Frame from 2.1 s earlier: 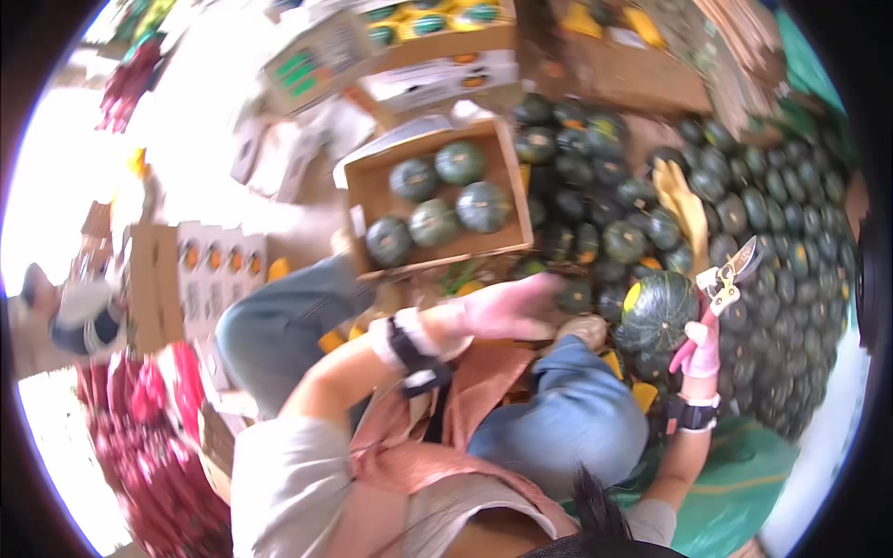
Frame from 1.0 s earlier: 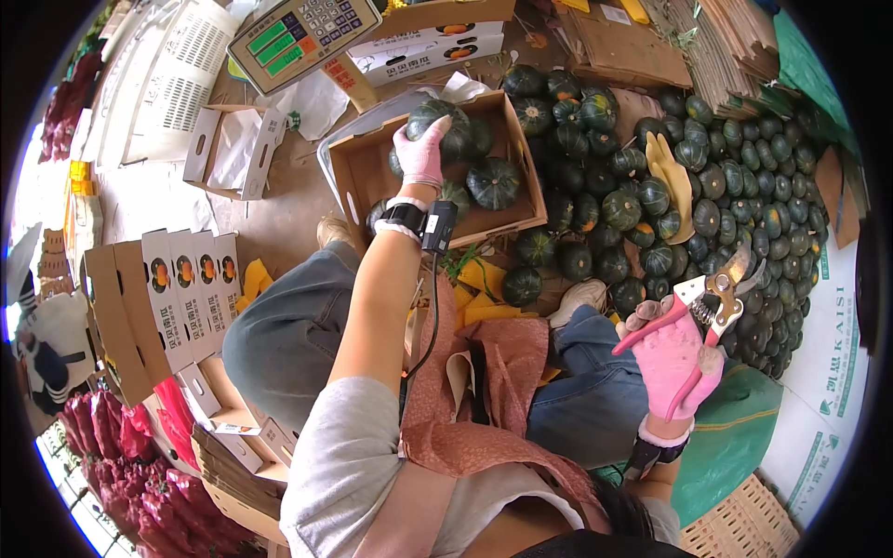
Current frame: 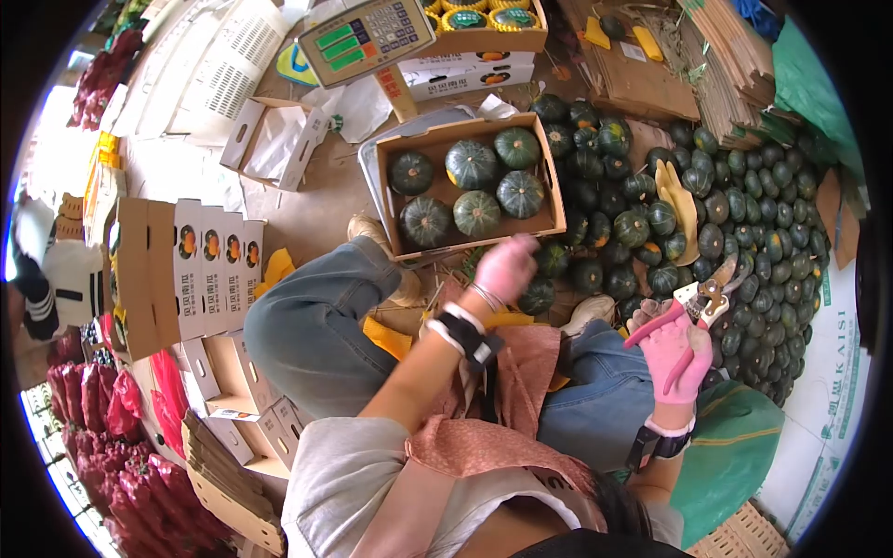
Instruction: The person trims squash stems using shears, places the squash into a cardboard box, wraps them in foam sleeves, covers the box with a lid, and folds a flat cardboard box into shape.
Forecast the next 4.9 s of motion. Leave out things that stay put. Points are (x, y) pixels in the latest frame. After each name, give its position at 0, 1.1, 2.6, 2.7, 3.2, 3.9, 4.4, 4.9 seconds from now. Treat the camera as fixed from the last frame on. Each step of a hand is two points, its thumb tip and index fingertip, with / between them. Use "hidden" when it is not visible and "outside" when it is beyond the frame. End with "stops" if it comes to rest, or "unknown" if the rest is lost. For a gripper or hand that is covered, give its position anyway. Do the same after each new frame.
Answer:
pink-handled pruning shears: (699, 303) (598, 255) stops
yellow foam net sleeve: hidden hidden (444, 339) (451, 338) (457, 308) (479, 351) (477, 361) (428, 395)
left hand: (530, 260)/(536, 242) (479, 232)/(502, 261) (439, 346)/(450, 338) (451, 349)/(450, 338) (442, 323)/(451, 312) (467, 346)/(465, 335) (465, 352)/(465, 333) (412, 393)/(426, 394)
right hand: (696, 330)/(668, 299) (575, 260)/(609, 276) (442, 366)/(452, 350) (449, 357)/(460, 338) (484, 328)/(485, 307) (490, 339)/(486, 319) (488, 340)/(472, 315) (455, 379)/(447, 372)

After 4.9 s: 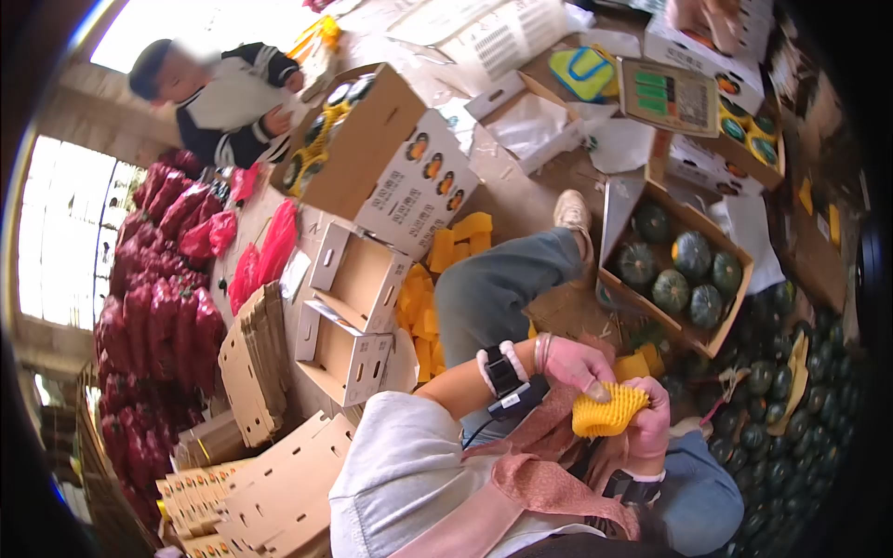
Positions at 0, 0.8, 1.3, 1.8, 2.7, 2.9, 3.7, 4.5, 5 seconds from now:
light green squash: (671, 290) (685, 269) (694, 256) (697, 248) (674, 291) stops
yellow foam net sleeve: (608, 410) (668, 297) (702, 245) (706, 233) (681, 289) (672, 290) stops
left hand: (604, 400)/(601, 409) (672, 282)/(674, 273) (696, 221)/(693, 220) (693, 266)/(700, 224) (664, 304)/(677, 280) (652, 359)/(657, 337) (666, 382)/(658, 390) (647, 361)/(659, 368) (655, 383)/(652, 372)
right hand: (629, 409)/(629, 399) (686, 292)/(677, 291) (721, 245)/(722, 247) (712, 265)/(718, 248) (647, 355)/(662, 343) (626, 369)/(637, 365) (683, 383)/(677, 357) (663, 410)/(670, 382) (672, 386)/(670, 361)

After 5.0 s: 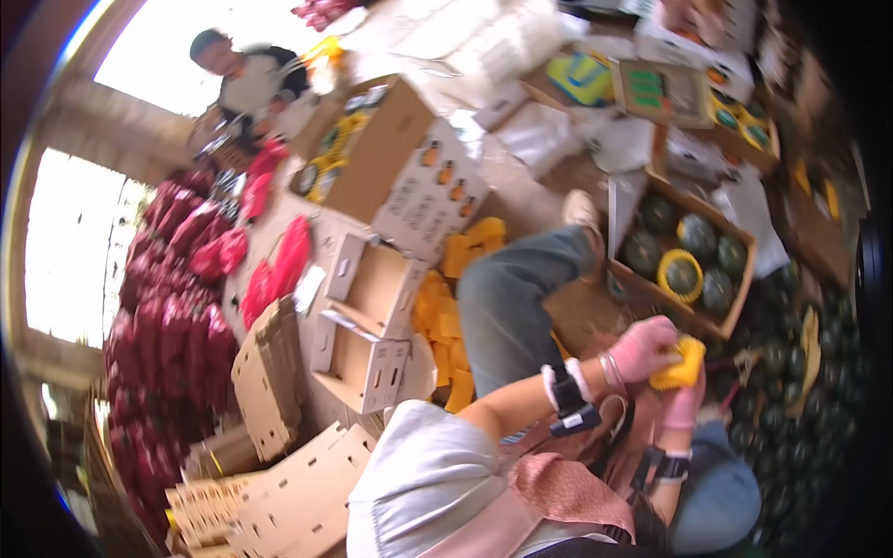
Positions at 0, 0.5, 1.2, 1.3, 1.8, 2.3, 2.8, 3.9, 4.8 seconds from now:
large green squash with yellow patch: (696, 234) (696, 234) (696, 234) (696, 234) (692, 270) (687, 280) (679, 279) (702, 226) (694, 234)
yellow foam net sleeve: (678, 364) (634, 366) (693, 243) (692, 239) (690, 285) (691, 272) (681, 276) (704, 224) (694, 235)
left hand: (674, 358)/(671, 347) (656, 315)/(658, 323) (700, 223)/(698, 222) (699, 219)/(698, 219) (679, 270)/(677, 265) (680, 238)/(676, 240) (668, 235)/(669, 228) (685, 250)/(698, 202) (671, 239)/(682, 202)
right hand: (690, 362)/(687, 339) (643, 399)/(651, 376) (709, 245)/(703, 242) (708, 241)/(703, 240) (711, 282)/(714, 281) (717, 264)/(716, 269) (708, 268)/(710, 272) (727, 241)/(737, 231) (663, 352)/(664, 353)

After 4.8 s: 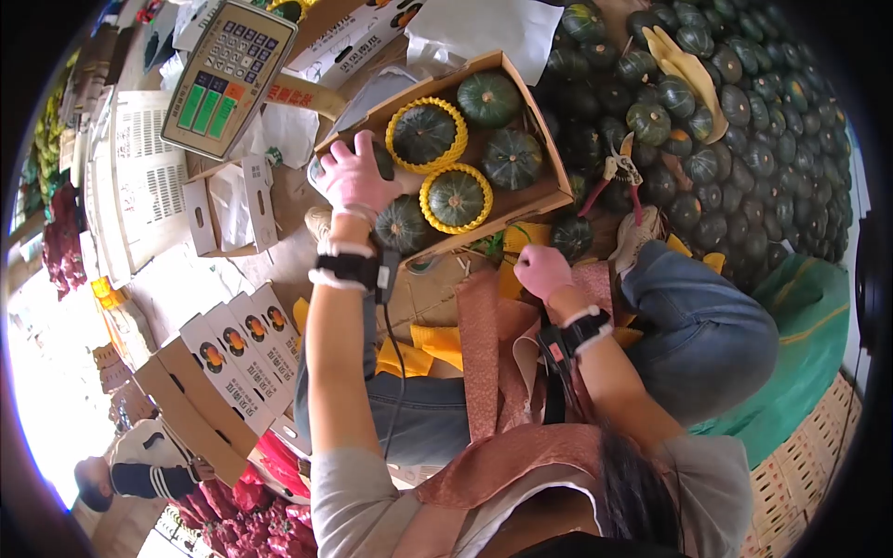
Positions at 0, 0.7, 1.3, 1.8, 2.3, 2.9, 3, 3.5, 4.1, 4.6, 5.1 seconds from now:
dark green squash: (368, 163) (474, 204) (474, 204) (474, 204) (474, 204) (474, 204) (474, 204) (474, 204) (451, 183) (446, 190) (447, 192)
yellow foam net sleeve: hidden (494, 278) (502, 322) (514, 351) (539, 362) (541, 269) (529, 234) (475, 208) (452, 179) (446, 186) (443, 184)
left hand: (403, 184)/(370, 135) (495, 293)/(485, 292) (492, 346)/(492, 341) (479, 379)/(493, 363) (528, 404)/(515, 389) (514, 295)/(509, 279) (504, 249)/(491, 237) (437, 200)/(425, 188) (404, 165)/(408, 169) (430, 190)/(404, 172) (460, 233)/(420, 165)
right hand: (522, 264)/(525, 259) (499, 299)/(493, 284) (496, 353)/(507, 330) (554, 361)/(536, 356) (541, 359)/(530, 354) (569, 272)/(567, 233) (554, 224)/(548, 209) (487, 189)/(483, 178) (464, 138)/(472, 139) (475, 158)/(488, 149) (484, 194)/(454, 162)

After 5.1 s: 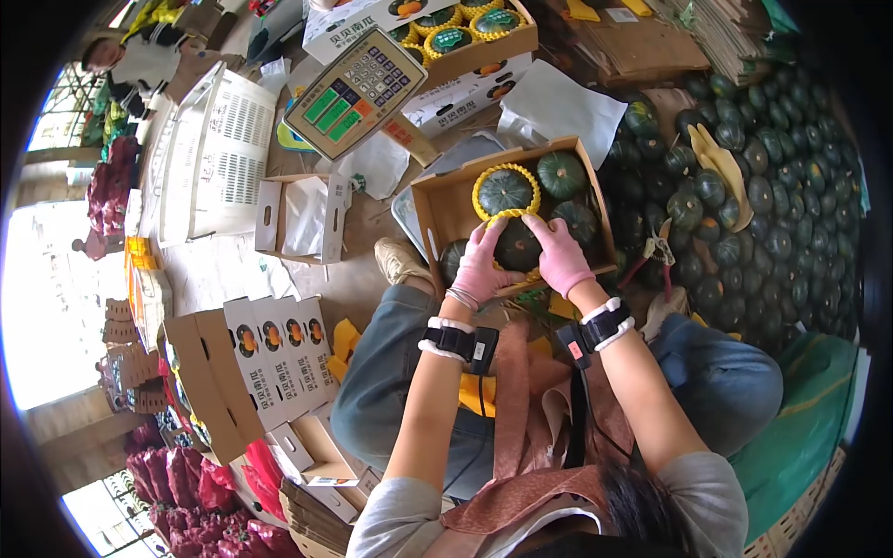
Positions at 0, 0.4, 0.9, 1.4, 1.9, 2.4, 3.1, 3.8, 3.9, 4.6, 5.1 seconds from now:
dark green squash: (516, 244) (515, 242) (433, 205) (446, 211) stops
dark green ribbed squash: (455, 261) (455, 261) (455, 261) (455, 261) (467, 269) (468, 269) (546, 229) stops
yellow foam net sleeve: (513, 237) (516, 246) (425, 206) (445, 212) (453, 213) stops
yellow foam net sleeve: hidden hidden hidden hidden hidden hidden (571, 304) (594, 319) (597, 321) (627, 341) (604, 347)
green plastic string: (544, 293) (544, 293) (544, 293) (544, 293) (544, 293) (544, 293) (544, 293) (568, 311) (572, 313) (601, 335) (579, 331)
left hand: (522, 279)/(502, 215) (518, 277)/(495, 215) (431, 252)/(412, 238) (455, 259)/(422, 238) (476, 275)/(463, 244) (486, 283)/(469, 241) (553, 261)/(550, 207) (533, 367)/(525, 347) (535, 357)/(527, 346) (501, 410)/(480, 391) (367, 469)/(357, 468)
right hand: (547, 251)/(529, 219) (549, 242)/(528, 209) (431, 233)/(428, 176) (450, 228)/(439, 180) (580, 340)/(614, 310) (596, 302)/(622, 282) (616, 306)/(632, 301) (570, 302)/(570, 298) (570, 312)/(573, 299) (617, 333)/(635, 318) (607, 353)/(607, 339)

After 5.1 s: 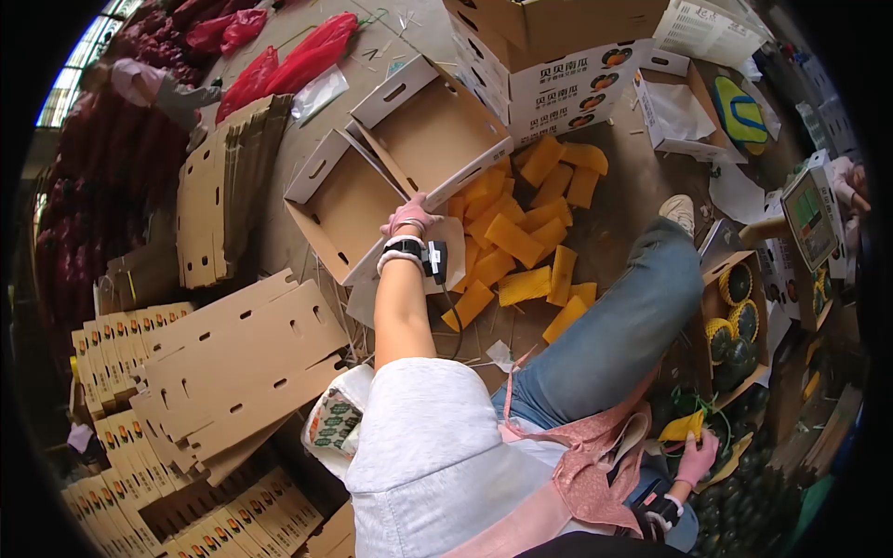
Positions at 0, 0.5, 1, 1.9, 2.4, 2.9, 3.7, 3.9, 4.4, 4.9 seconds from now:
yellow foam net sleeve: (682, 428) (695, 416) (688, 424) (672, 419) (648, 409) (632, 409) hidden hidden hidden (777, 385)
green plastic string: (702, 409) (707, 394) (710, 415) (720, 426) (704, 384) (685, 372) (692, 388) hidden hidden hidden
empty white cardboard box: (430, 130) (317, 110) (369, 152) (459, 134) stops
left hand: (440, 217)/(423, 200) (299, 143)/(296, 148) (383, 197)/(374, 188) (700, 423)/(684, 408) (660, 416)/(671, 404) (643, 413)/(646, 399) (656, 115)/(652, 88) (651, 110)/(642, 79) (661, 102)/(657, 75) (776, 419)/(803, 376)
right hand: (693, 434)/(701, 430) (703, 423)/(709, 421) (688, 432)/(696, 433) (681, 428)/(687, 427) (675, 390)/(678, 383) (664, 383)/(667, 378) (670, 406)/(674, 406) (661, 403)/(666, 403) (657, 398)/(658, 398) (771, 445)/(771, 416)

